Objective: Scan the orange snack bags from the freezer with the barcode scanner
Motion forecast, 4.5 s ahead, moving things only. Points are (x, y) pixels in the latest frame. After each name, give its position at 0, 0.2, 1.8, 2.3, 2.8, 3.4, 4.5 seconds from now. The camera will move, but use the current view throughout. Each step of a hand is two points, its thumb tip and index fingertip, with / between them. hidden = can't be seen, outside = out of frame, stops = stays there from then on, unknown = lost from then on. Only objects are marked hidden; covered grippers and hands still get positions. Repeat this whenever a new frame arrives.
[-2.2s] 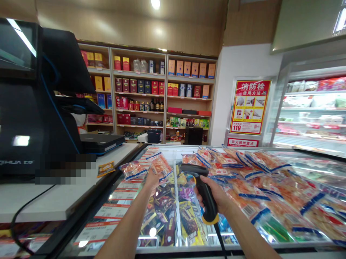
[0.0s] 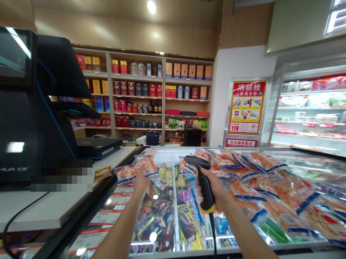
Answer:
black and yellow barcode scanner: (204, 183) (221, 178) (185, 199) (210, 182) (235, 181) (235, 173) (195, 183)
orange snack bag: (146, 167) (118, 173) stops
orange snack bag: (188, 165) (188, 165) (152, 171) (150, 176) (148, 181) (137, 178) (137, 178)
orange snack bag: hidden hidden hidden hidden (191, 165) (191, 165) (167, 158)
left hand: (147, 178)/(145, 165) (139, 178)/(137, 168) (153, 180)/(148, 166) unknown
right hand: (201, 169)/(197, 179) (219, 166)/(217, 174) (182, 179)/(175, 189) (208, 166)/(204, 176) (233, 166)/(230, 176) (233, 159)/(230, 168) (194, 166)/(189, 178)

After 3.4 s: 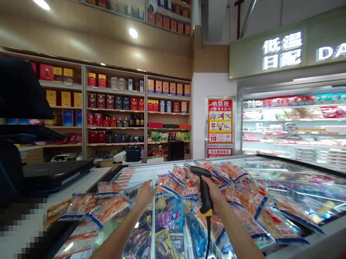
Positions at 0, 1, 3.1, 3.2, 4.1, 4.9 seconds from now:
black and yellow barcode scanner: (204, 191) (167, 209) (193, 200) (188, 200) (167, 197) (203, 191)
orange snack bag: (169, 185) (143, 181) hidden (151, 186) (115, 189) (111, 194)
left hand: (153, 188)/(151, 181) (138, 187)/(139, 186) unknown
right hand: (203, 177)/(201, 187) (166, 190)/(160, 204) (191, 186)/(189, 197) (187, 186)/(183, 197) (165, 181)/(162, 190) (201, 179)/(199, 186)

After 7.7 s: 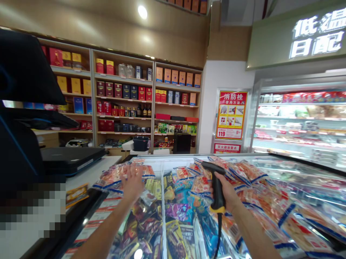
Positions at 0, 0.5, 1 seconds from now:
black and yellow barcode scanner: (217, 186) (231, 192) (210, 199)
orange snack bag: (201, 185) (209, 185) hidden
left hand: (142, 180)/(144, 167) (203, 197)/(203, 182) unknown
right hand: (214, 174)/(211, 182) (228, 178)/(226, 186) (207, 183)/(204, 194)

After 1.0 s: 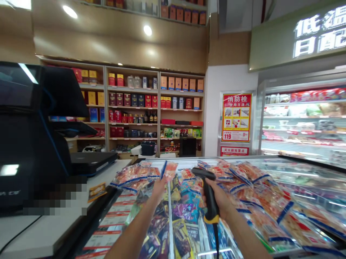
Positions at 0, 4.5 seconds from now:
black and yellow barcode scanner: (209, 194) (199, 192)
right hand: (206, 180)/(204, 189) (193, 177)/(193, 185)

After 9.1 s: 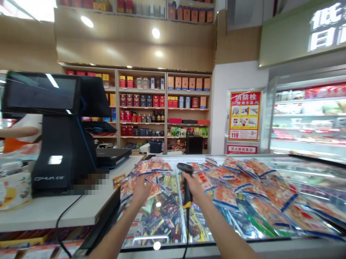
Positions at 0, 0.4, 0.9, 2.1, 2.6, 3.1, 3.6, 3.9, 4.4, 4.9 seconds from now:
black and yellow barcode scanner: (187, 184) (166, 186) (132, 181) (162, 198) (167, 194) (130, 191) (139, 192) (150, 192) (163, 193) (167, 197)
orange snack bag: (203, 181) (203, 181) (203, 181) (195, 173) (188, 179) (175, 178) (162, 177) (164, 183) hidden hidden
orange snack bag: hidden hidden hidden hidden hidden (198, 175) (198, 175) (196, 174) (201, 171) (206, 168)
right hand: (184, 173)/(184, 178) (172, 176)/(171, 175) (206, 182)/(205, 175) (201, 178)/(200, 176) (195, 176)/(195, 174) unknown

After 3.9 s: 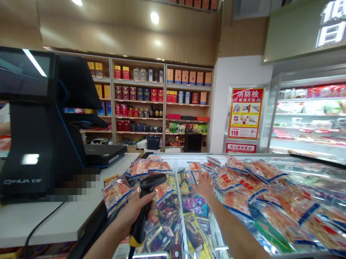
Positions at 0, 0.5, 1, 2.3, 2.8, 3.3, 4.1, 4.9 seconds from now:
black and yellow barcode scanner: (145, 204) (162, 207) (167, 212) (123, 199) (145, 198) (155, 200) (173, 209) (153, 196)
orange snack bag: (199, 177) (207, 176) (214, 173) (150, 175) (146, 169) stops
orange snack bag: (194, 166) (194, 166) (194, 166) (194, 166) (192, 166) (197, 164) (200, 170) (173, 179)
left hand: (156, 192)/(152, 200) (173, 193)/(170, 202) (177, 199)/(175, 207) (136, 186)/(131, 197) (156, 186)/(152, 197) (166, 188)/(161, 200) (186, 198)/(180, 205) (162, 185)/(159, 196)
right hand: (193, 182)/(199, 171) (216, 169)/(212, 168) (221, 166)/(218, 167) (168, 170)/(162, 172) (193, 172)/(194, 167) (207, 165)/(206, 167) (210, 167)/(209, 169) (180, 180)/(181, 182)

